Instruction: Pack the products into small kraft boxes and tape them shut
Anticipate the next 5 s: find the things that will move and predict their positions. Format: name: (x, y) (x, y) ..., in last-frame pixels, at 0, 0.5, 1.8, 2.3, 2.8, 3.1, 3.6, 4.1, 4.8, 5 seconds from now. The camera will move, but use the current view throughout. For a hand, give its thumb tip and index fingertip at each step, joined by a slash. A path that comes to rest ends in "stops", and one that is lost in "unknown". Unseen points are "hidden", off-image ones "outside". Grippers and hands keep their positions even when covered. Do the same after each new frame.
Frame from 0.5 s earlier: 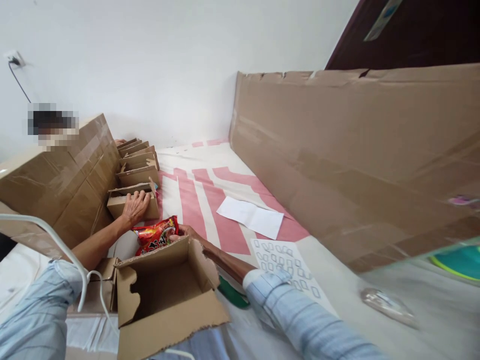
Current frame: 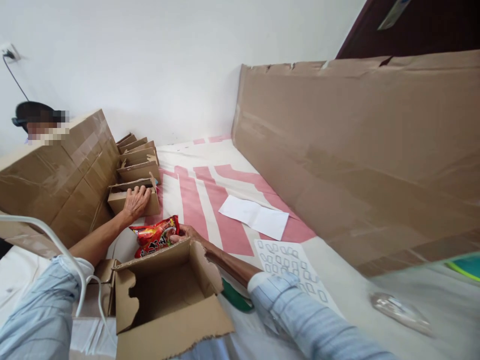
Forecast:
red snack packet: hidden (156, 236) (145, 198) (141, 196) (136, 194) hidden hidden hidden hidden hidden
small open kraft box: (168, 295) (168, 295) (168, 295) (168, 295) (154, 242) (131, 207) (130, 202) (134, 181) (138, 193) (138, 193)
small open kraft box: (133, 199) (135, 192) (134, 178) stops
left hand: (142, 202)/(149, 192) (144, 195)/(150, 185) (140, 205)/(141, 197) (154, 208)/(152, 201) (148, 219)/(150, 222) (135, 194)/(139, 187) (135, 213)/(138, 201) (141, 191)/(142, 185) (122, 224)/(125, 206) (100, 256)/(103, 239)

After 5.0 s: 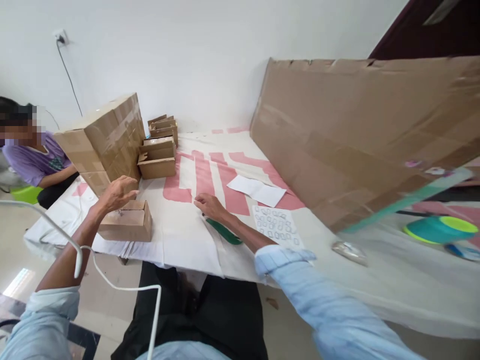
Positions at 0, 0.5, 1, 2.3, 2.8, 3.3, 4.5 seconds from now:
small kraft box with tape: (126, 221) (126, 220) (144, 226) (179, 235) (181, 233) (172, 234) (170, 234)
green utility knife: (223, 231) (214, 225) (214, 225) (230, 235) (210, 264) hidden hidden
left hand: (138, 192)/(138, 184) (112, 204)/(112, 198) (122, 220)/(116, 208) (161, 265)/(146, 227) (171, 263)/(154, 227) (178, 260)/(161, 226) (177, 262)/(160, 228)
right hand: (195, 204)/(197, 205) (217, 230)/(216, 226) (219, 229)/(217, 224) (224, 236)/(226, 238) (202, 218)/(197, 214) (165, 237)/(164, 238) (164, 242)/(166, 249)

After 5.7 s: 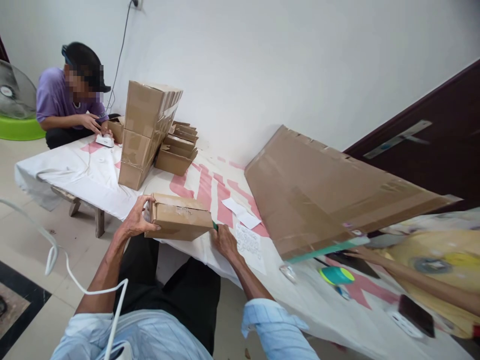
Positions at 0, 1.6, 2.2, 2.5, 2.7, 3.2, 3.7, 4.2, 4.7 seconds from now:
green utility knife: (215, 227) (184, 198) (226, 220) (219, 232) stops
left hand: (158, 228)/(155, 203) (157, 228)/(158, 200) (147, 221)/(151, 188) (147, 219)/(150, 183) (148, 218)/(151, 182) (150, 216)/(151, 183) (153, 220)/(150, 186) (153, 221)/(150, 187) (151, 223)/(149, 187)
right hand: (215, 229)/(214, 230) (181, 196)/(189, 199) (222, 220)/(221, 220) (214, 211)/(209, 212) (198, 206)/(195, 201) (188, 236)/(183, 234) (178, 214)/(175, 217) (190, 214)/(192, 212) (187, 214)/(183, 212)

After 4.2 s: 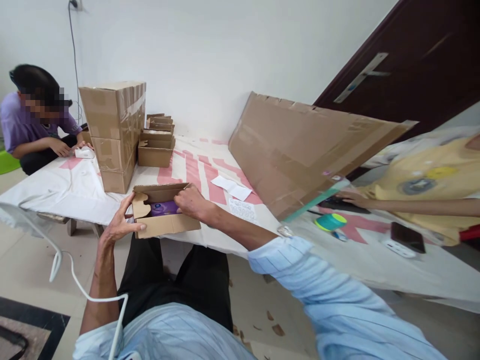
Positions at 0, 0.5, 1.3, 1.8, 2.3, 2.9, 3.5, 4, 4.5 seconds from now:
purple tissue pack: (163, 209) (162, 208) (166, 207) (187, 174) (166, 153) (168, 160) (179, 128) (188, 119) (173, 154)
left hand: (144, 224)/(134, 192) (143, 228)/(133, 192) (146, 225)/(134, 191) (143, 211)/(137, 183) (159, 166)/(150, 151) (161, 166)/(157, 167) (161, 132)/(163, 127) (167, 123)/(168, 114) (165, 159)/(159, 150)
right hand: (180, 207)/(181, 204) (177, 208)/(174, 207) (175, 202)/(175, 205) (197, 159)/(194, 163) (194, 146)/(176, 148) (175, 154)/(178, 165) (197, 128)/(182, 125) (209, 117)/(190, 117) (180, 164)/(180, 150)

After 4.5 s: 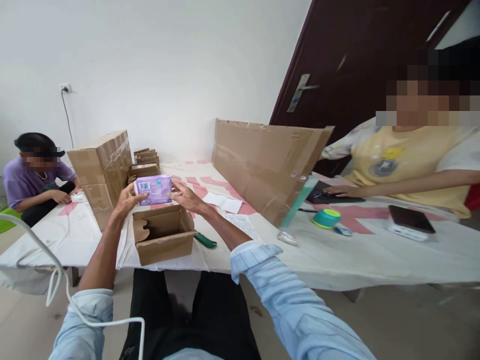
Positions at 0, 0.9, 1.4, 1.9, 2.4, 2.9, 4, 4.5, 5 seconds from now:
small kraft box with tape: (164, 236) (170, 233) (174, 235) (177, 231) (168, 213) (148, 197) (149, 190) (149, 184) (148, 191)
green utility knife: (205, 241) (205, 241) (205, 241) (205, 241) (205, 241) (205, 241) (199, 236) (199, 233) (198, 229)
purple tissue pack: (154, 190) (150, 203) (154, 194) (153, 190) (153, 190) hidden hidden hidden hidden
left hand: (150, 195)/(145, 187) (147, 209)/(139, 202) (150, 202)/(145, 195) (148, 201)/(143, 196) (133, 229)/(133, 230) (153, 231)/(153, 229) (153, 204)/(150, 212) (153, 196)/(150, 203) (157, 218)/(154, 214)
right hand: (165, 196)/(164, 183) (187, 216)/(182, 218) (191, 214)/(184, 217) (192, 208)/(189, 217) (182, 198)/(189, 204) (167, 178)/(165, 184) (204, 243)/(199, 235) (203, 241)/(199, 233) (205, 238)/(201, 233)

